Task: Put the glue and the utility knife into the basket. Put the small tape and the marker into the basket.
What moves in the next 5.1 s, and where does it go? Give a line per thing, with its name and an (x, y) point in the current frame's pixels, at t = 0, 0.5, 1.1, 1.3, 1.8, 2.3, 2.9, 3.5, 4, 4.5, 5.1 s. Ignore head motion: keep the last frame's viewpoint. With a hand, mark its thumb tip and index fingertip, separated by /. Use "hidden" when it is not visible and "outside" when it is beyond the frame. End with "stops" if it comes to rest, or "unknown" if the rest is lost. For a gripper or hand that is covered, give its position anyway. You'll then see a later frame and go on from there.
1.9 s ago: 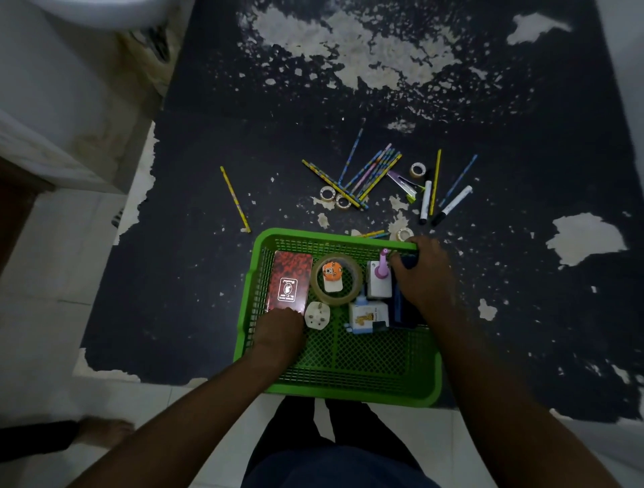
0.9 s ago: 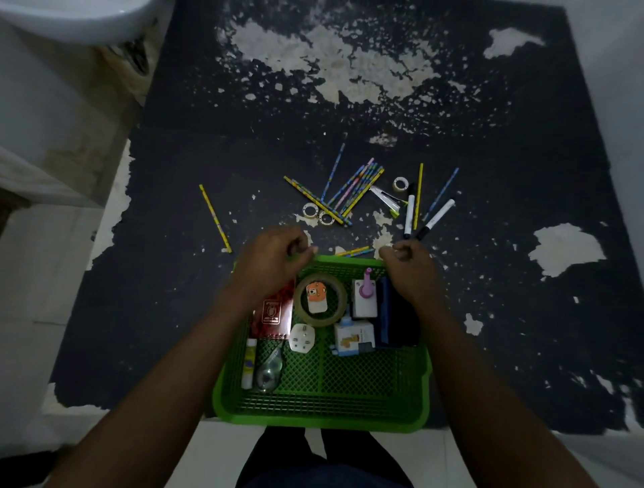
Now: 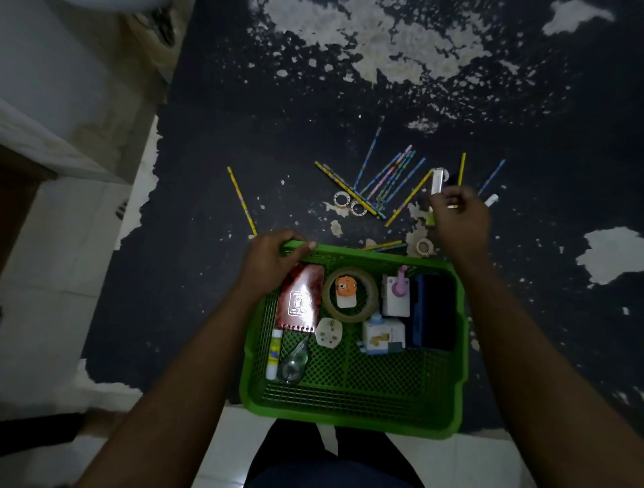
silver and green utility knife: (436, 193) (322, 368) (339, 377) (325, 371) (314, 359) stops
small tape roll: (358, 208) (358, 208) (358, 208) (358, 208) (358, 208) (358, 208) (358, 207) (357, 206) (361, 215) (359, 283) (362, 288)
right hand: (434, 191)/(440, 199) (317, 367)/(335, 365) (335, 376)/(349, 368) (324, 372)/(335, 366) (307, 365)/(325, 364) (315, 368)/(321, 366) (353, 217)/(353, 221) (365, 228)/(364, 218) (362, 225)/(368, 218) (357, 298)/(353, 270) (369, 290)/(358, 272)

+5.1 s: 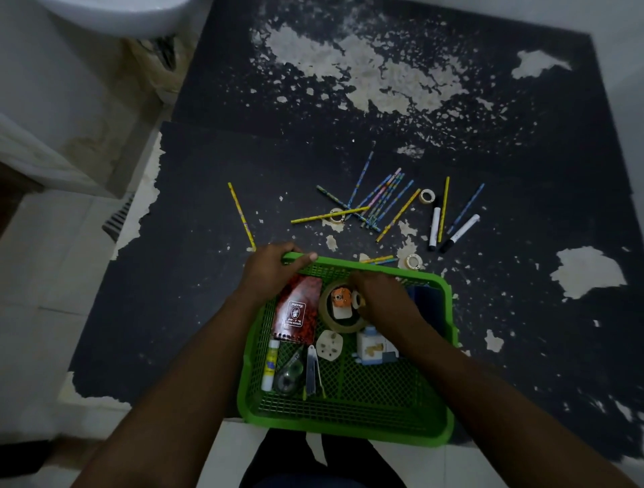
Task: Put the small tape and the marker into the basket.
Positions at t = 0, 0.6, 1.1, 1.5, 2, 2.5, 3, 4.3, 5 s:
small tape roll: (415, 262) (414, 261) (390, 243) (358, 313) (352, 318) stops
small tape roll: (337, 215) (337, 215) (337, 215) (337, 215) (337, 215) (334, 215) (341, 244) (332, 306) (332, 306)
small tape roll: (427, 196) (427, 196) (427, 196) (427, 196) (427, 196) (427, 196) (427, 196) (427, 196) (415, 214)
right hand: (364, 301)/(353, 284) (411, 256)/(423, 253) (384, 249)/(387, 241) (352, 321)/(358, 306) (376, 217)/(378, 223) (341, 227)/(339, 219) (343, 250)/(342, 235) (340, 286)/(341, 265) (415, 221)/(417, 207)

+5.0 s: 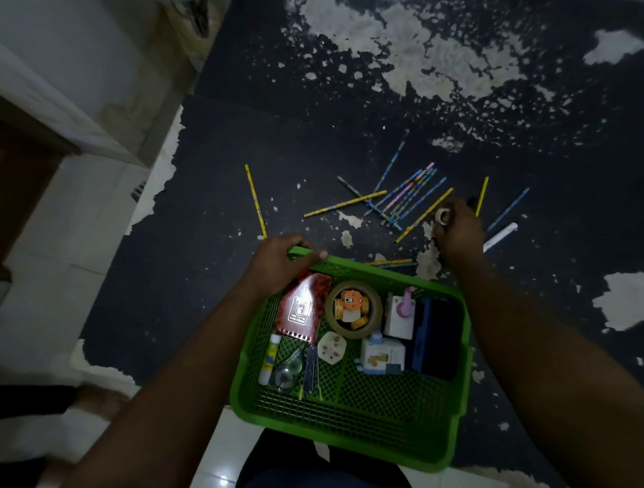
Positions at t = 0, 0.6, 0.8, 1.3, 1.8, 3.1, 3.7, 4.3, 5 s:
small tape roll: (443, 216) (354, 304) (309, 341) (284, 352) stops
white marker with black cap: (463, 230) (463, 230) (463, 230) (463, 230) (468, 221) (283, 306) stops
white marker with black cap: (499, 237) (499, 237) (499, 237) (499, 237) (499, 237) (499, 237) (499, 237) (499, 236) (294, 294)
left hand: (324, 250)/(315, 253) (326, 252)/(312, 255) (326, 252)/(313, 256) (325, 253)/(311, 256) (323, 251)/(309, 256) (301, 230)/(305, 252) (320, 244)/(304, 259) (301, 232)/(307, 256) (297, 226)/(307, 251)
right hand: (441, 224)/(446, 209) (353, 317)/(357, 292) (304, 354)/(306, 328) (281, 367)/(289, 336) (438, 243)/(439, 241) (277, 322)/(290, 334) (398, 233)/(394, 250) (481, 247)/(498, 246) (285, 312)/(294, 312)

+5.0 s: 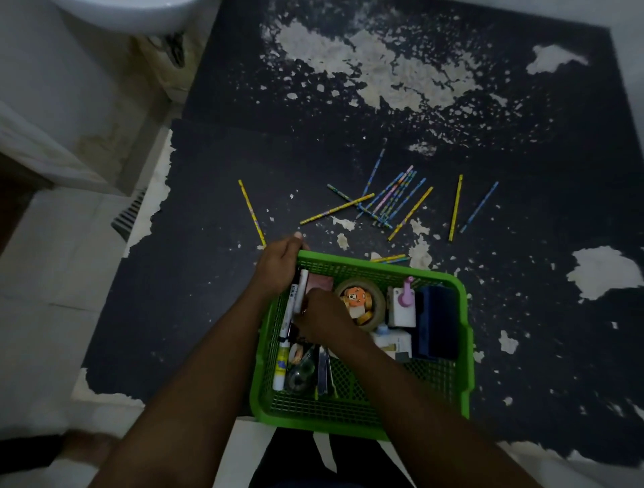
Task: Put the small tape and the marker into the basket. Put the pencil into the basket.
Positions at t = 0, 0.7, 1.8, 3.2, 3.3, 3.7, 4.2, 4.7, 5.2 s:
yellow pencil: (253, 212) (253, 212) (252, 214) (401, 402) (401, 402) (404, 401) (398, 401) (407, 397) (407, 397)
yellow pencil: (337, 208) (337, 208) (337, 208) (337, 208) (337, 208) (337, 208) (337, 208) (349, 204) (380, 214)
left hand: (298, 231)/(308, 255) (297, 232)/(308, 254) (263, 225)/(252, 235) (360, 382)/(358, 383) (358, 385)/(358, 380) (361, 405)/(358, 402) (357, 419)/(367, 398) (338, 224)/(335, 218) (349, 225)/(353, 218)
right hand: (294, 314)/(303, 314) (287, 296)/(300, 289) (382, 266)/(391, 266) (423, 273)/(423, 273) stops

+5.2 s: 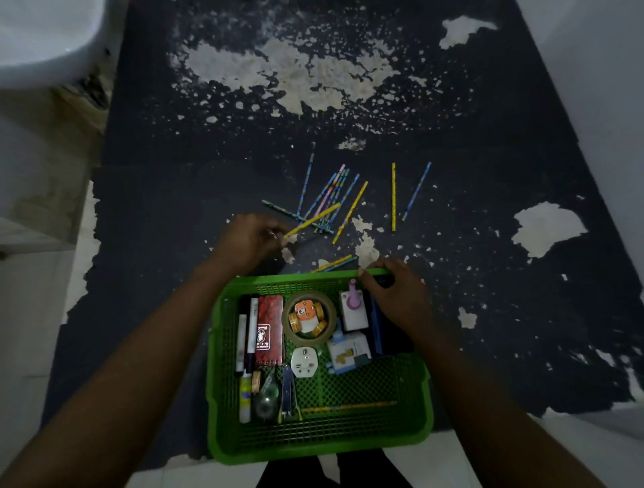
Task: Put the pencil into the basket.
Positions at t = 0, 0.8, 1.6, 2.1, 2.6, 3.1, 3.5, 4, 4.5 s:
yellow pencil: (305, 225) (357, 399) stops
yellow pencil: (333, 264) (333, 264) (337, 264) (331, 253) (374, 389) (354, 397) stops
blue patterned pencil: (340, 265) (340, 265) (340, 265) (340, 265) (340, 265) (340, 265) (329, 256) (353, 309) (375, 388)
left hand: (281, 242)/(285, 234) (331, 394)/(330, 385) (317, 267)/(324, 266) (333, 260)/(336, 249) (339, 415)/(343, 408) (371, 332)/(356, 329) (307, 269)/(310, 262) (321, 319)/(333, 310) (325, 437)/(334, 422)

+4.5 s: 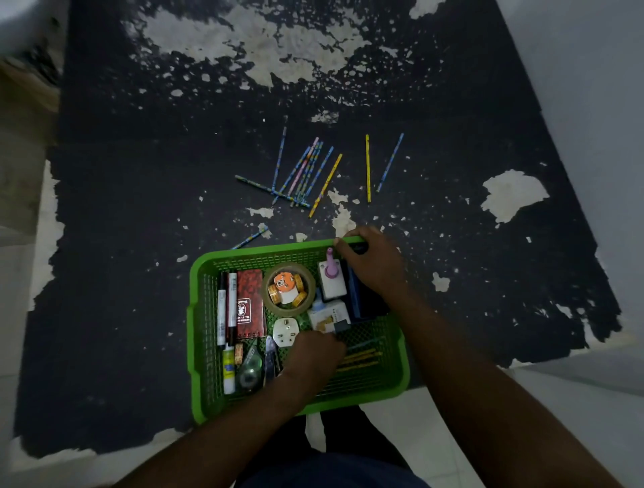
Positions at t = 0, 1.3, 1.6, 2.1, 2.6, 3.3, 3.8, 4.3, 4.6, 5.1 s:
blue patterned pencil: (354, 347) (332, 356) stops
blue patterned pencil: (249, 239) hidden (251, 235) (334, 269) (344, 349) (329, 350) stops
yellow pencil: (325, 185) (325, 185) (325, 185) (325, 185) (325, 185) (328, 177) (347, 158) (325, 350) (333, 346) (327, 347)
dark green patterned pencil: (273, 191) (273, 191) (273, 191) (273, 191) (273, 191) (273, 191) (273, 191) (273, 191) (273, 191) (272, 178)
left hand: (309, 399)/(317, 384) (267, 222)/(261, 222) (234, 242)/(230, 236) (318, 279)/(327, 271) (306, 393)/(311, 374) (321, 190)/(314, 190) (329, 182)/(327, 181) (286, 375)/(284, 367) (289, 388)/(292, 372) (290, 198)/(282, 194)

